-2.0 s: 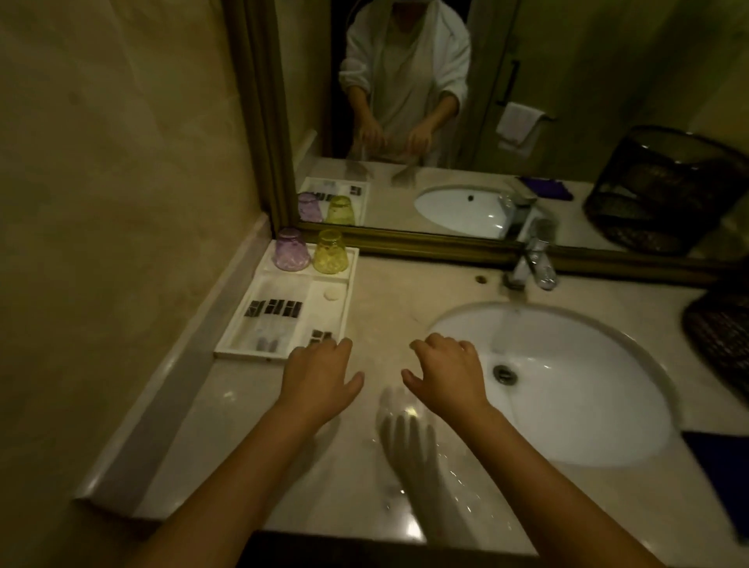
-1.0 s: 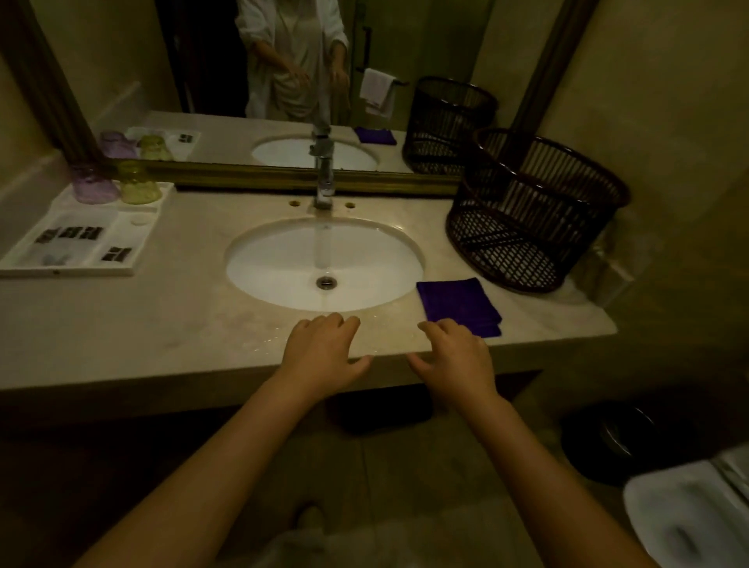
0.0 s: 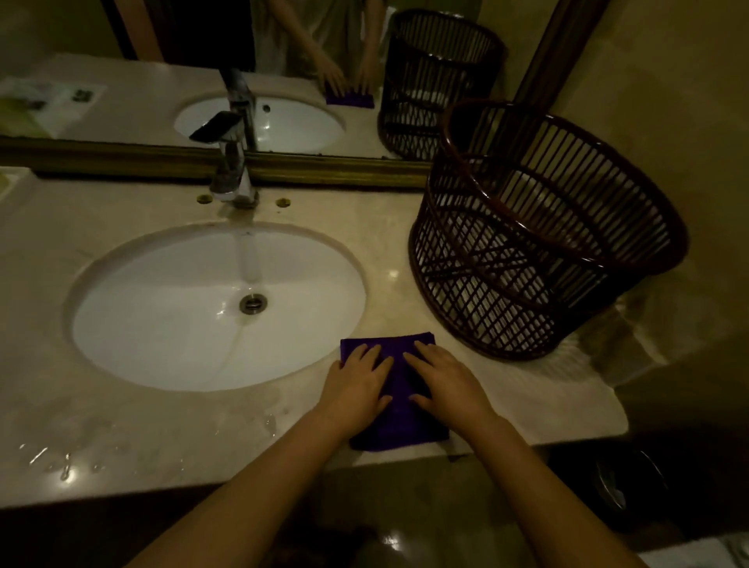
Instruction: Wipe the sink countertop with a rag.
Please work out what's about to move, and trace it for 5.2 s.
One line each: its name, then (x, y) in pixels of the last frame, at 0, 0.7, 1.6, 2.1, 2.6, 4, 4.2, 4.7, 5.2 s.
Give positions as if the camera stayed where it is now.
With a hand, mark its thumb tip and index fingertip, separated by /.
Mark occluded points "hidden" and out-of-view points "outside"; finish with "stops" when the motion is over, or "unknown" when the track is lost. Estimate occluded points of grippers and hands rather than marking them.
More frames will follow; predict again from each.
purple cleaning rag: (396, 390) (391, 397) (292, 417) (282, 424) (287, 420) (76, 472) (72, 508) (110, 418) (6, 420)
left hand: (389, 393)/(389, 348) (384, 393)/(381, 390) (272, 414)/(278, 397) (253, 448)/(263, 396) (57, 423)/(47, 369) outside outside outside outside
right hand: (407, 394)/(404, 347) (410, 397)/(405, 382) (302, 412)/(299, 393) (294, 426)/(300, 391) (237, 437)/(247, 383) outside outside (32, 405)/(79, 362) outside

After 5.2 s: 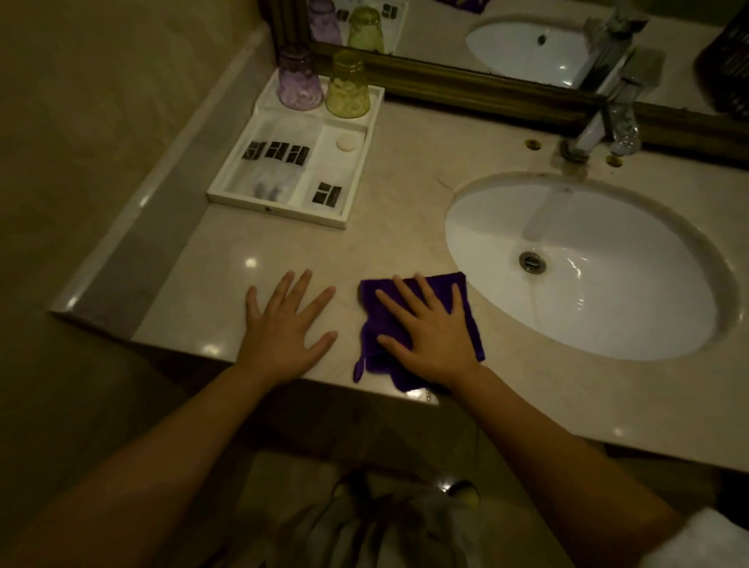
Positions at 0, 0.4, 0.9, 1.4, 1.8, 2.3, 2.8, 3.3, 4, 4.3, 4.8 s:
purple cleaning rag: (419, 330) (416, 395) (433, 308) (355, 282) (327, 336) (333, 345) (323, 371) (331, 415) (481, 419) (713, 474) outside
left hand: (334, 329)/(329, 282) (334, 330)/(326, 279) (276, 336)/(259, 276) (277, 336)/(261, 275) (267, 368)/(263, 298) (333, 348)/(325, 298) (308, 392)/(328, 356) (315, 427)/(332, 405) (474, 410)/(489, 382) (704, 459)/(713, 429) outside
right hand: (379, 337)/(380, 291) (389, 424)/(371, 384) (418, 278)/(427, 256) (321, 275)/(323, 245) (294, 340)/(285, 300) (337, 351)/(334, 302) (354, 424)/(333, 384) (352, 433)/(338, 411) (528, 419)/(517, 400) outside outside

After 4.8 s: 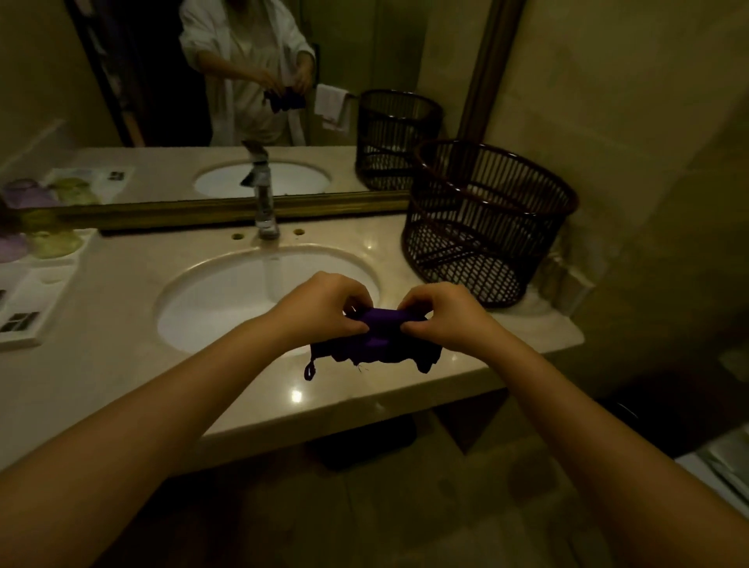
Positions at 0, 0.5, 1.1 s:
purple cleaning rag: (379, 336) (434, 291) (439, 304)
left hand: (360, 327)/(366, 312) (426, 280)/(430, 272) (430, 293)/(436, 288)
right hand: (398, 328)/(390, 317) (455, 287)/(452, 282) (458, 300)/(454, 296)

